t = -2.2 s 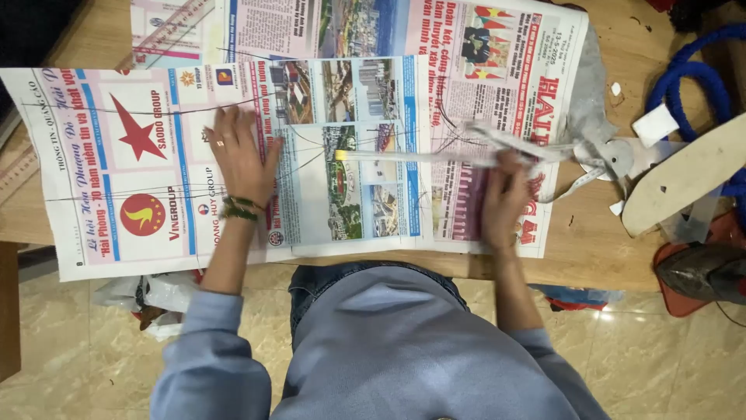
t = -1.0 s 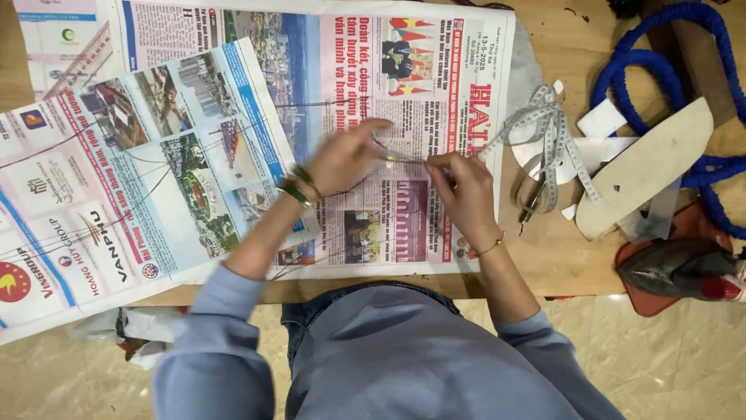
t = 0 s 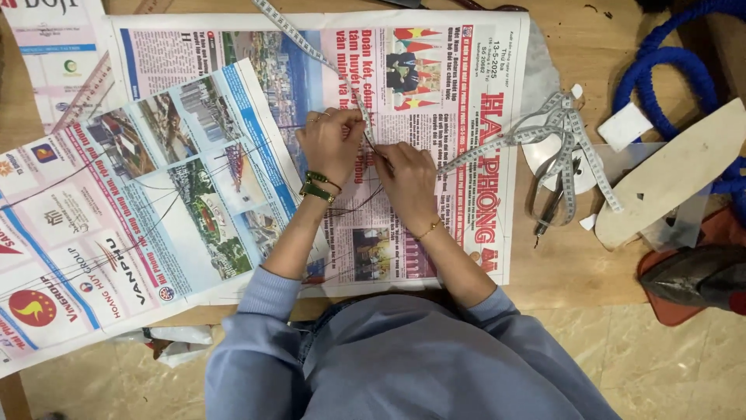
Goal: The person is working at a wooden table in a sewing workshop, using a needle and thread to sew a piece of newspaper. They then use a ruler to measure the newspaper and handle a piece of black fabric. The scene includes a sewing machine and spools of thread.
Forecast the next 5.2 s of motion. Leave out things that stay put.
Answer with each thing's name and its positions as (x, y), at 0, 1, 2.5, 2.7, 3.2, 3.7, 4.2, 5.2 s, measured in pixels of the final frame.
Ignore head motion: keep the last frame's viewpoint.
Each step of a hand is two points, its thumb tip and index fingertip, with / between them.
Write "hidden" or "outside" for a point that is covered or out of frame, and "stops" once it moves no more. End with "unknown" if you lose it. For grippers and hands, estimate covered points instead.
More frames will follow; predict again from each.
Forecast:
left hand: (362, 126)/(361, 123) (363, 124)/(364, 112) (365, 129)/(364, 112) (366, 128)/(364, 111) (367, 128)/(364, 111) (371, 127)/(365, 112) (370, 128)/(365, 113) (381, 152)/(381, 150)
right hand: (377, 157)/(375, 153) (378, 155)/(378, 153) (380, 157)/(381, 156) (376, 151)/(379, 145) (380, 148)/(377, 144) (375, 151)/(377, 144) (391, 166)/(392, 165) (395, 163)/(395, 166)

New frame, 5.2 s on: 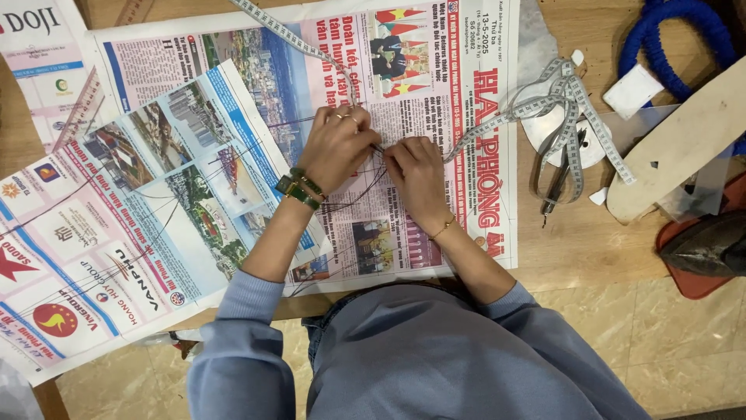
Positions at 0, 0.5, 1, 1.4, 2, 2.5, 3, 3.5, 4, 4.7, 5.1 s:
left hand: (373, 144)/(373, 143) (377, 135)/(373, 143) (379, 133)/(371, 143) (379, 127)/(371, 138) (384, 133)/(377, 141) (381, 133)/(375, 142) (388, 150)/(384, 156) (384, 154)/(380, 162) (376, 156)/(378, 162) (382, 158)/(383, 160) (394, 159)/(391, 160)
right hand: (388, 155)/(387, 158) (394, 160)/(393, 162) (393, 165)/(391, 164) (395, 166)/(392, 165) (396, 165)/(393, 165) (397, 167)/(395, 166) (409, 171)/(408, 171) stops

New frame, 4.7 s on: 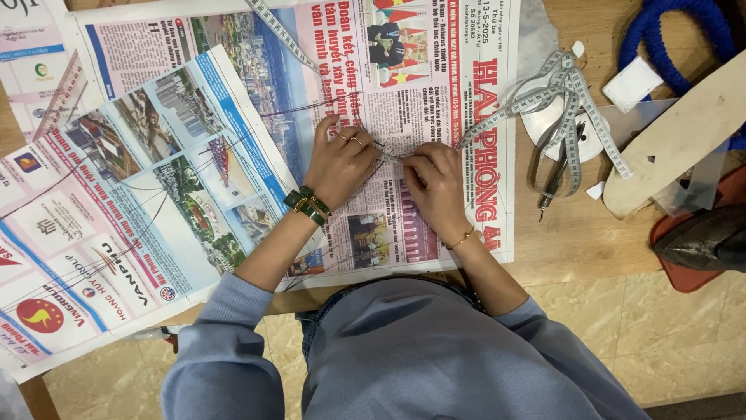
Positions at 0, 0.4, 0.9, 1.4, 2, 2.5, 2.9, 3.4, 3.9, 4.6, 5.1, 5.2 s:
left hand: (378, 150)/(378, 152) (390, 151)/(386, 152) (394, 151)/(393, 150) (380, 151)/(375, 153) (379, 156)/(374, 160) (377, 155)/(372, 159) (378, 155)/(374, 158) (378, 157)/(374, 159) (379, 156)/(375, 160) (377, 155)/(374, 160) (387, 154)/(382, 154) (386, 155)/(382, 154)

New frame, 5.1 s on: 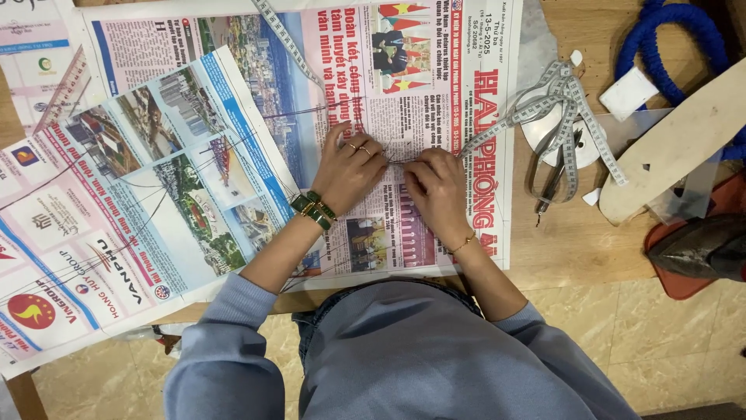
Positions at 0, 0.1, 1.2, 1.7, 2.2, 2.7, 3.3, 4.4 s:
white measuring tape: (490, 133) (491, 133) (553, 120) (534, 121) (530, 130) (536, 135) (569, 96) (561, 111)
left hand: (388, 158)/(384, 158) (388, 159)/(384, 157) (395, 161)/(390, 161) (391, 160)/(388, 159) (396, 158)/(392, 157) (423, 161)/(420, 154) (420, 159)/(421, 156) (422, 166)/(426, 157)
right hand: (407, 172)/(406, 169) (407, 172)/(406, 169) (492, 156)/(489, 150) (433, 168)/(430, 164) (434, 165)/(432, 164) (435, 166)/(433, 165) (497, 149)/(496, 146) (497, 152)/(496, 147)

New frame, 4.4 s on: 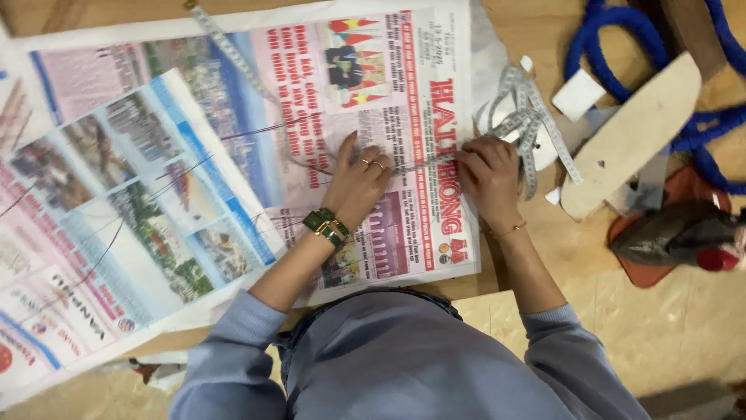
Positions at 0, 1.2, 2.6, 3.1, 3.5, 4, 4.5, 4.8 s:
newspaper sheet with red star logo and drawn pattern lines: (64, 239) (34, 306) outside (3, 245) (49, 292) outside outside outside
white measuring tape: (495, 126) (67, 105) stops
long clear ruler with red markings: (12, 117) (12, 117) (12, 117) (12, 117) (12, 117) (12, 117) outside outside
left hand: (386, 177)/(390, 168) (174, 354)/(168, 336) (66, 388)/(31, 369) (86, 379)/(45, 369) (89, 350)/(56, 335) outside outside outside
right hand: (457, 159)/(455, 154) (197, 243)/(209, 208) (195, 208)/(182, 196) (198, 176)/(189, 151) (285, 226)/(293, 206) (86, 270)/(42, 251) outside outside

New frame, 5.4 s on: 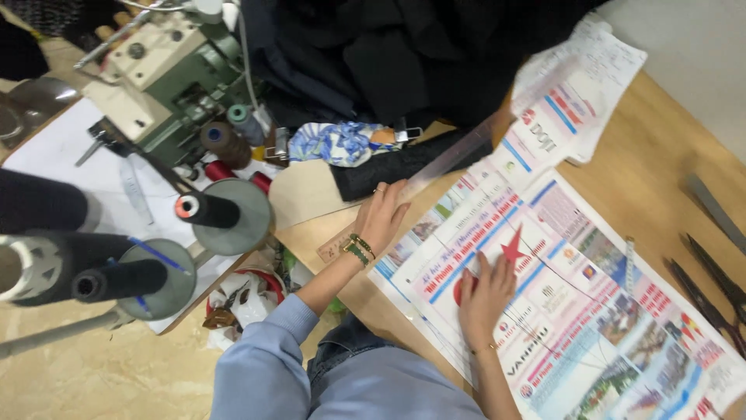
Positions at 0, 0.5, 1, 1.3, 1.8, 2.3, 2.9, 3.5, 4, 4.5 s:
long clear ruler with red markings: (449, 161) (470, 155) (494, 169) (494, 169) (494, 169) (494, 169) (494, 169) (494, 169) (487, 163) (514, 187)
left hand: (406, 203)/(404, 182) (432, 195)/(436, 172) (469, 171)/(474, 152) (431, 76)/(426, 47) (448, 205)/(458, 163) (414, 181)/(433, 144) (411, 179)/(429, 146) stops
right hand: (468, 270)/(480, 252) (454, 276)/(465, 256) (458, 293)/(470, 269) (460, 295)/(469, 273) (463, 297)/(472, 274) (456, 298)/(467, 276) (456, 297)/(467, 275) (450, 253)/(461, 232) (449, 215)/(449, 206) (487, 224)/(492, 206)

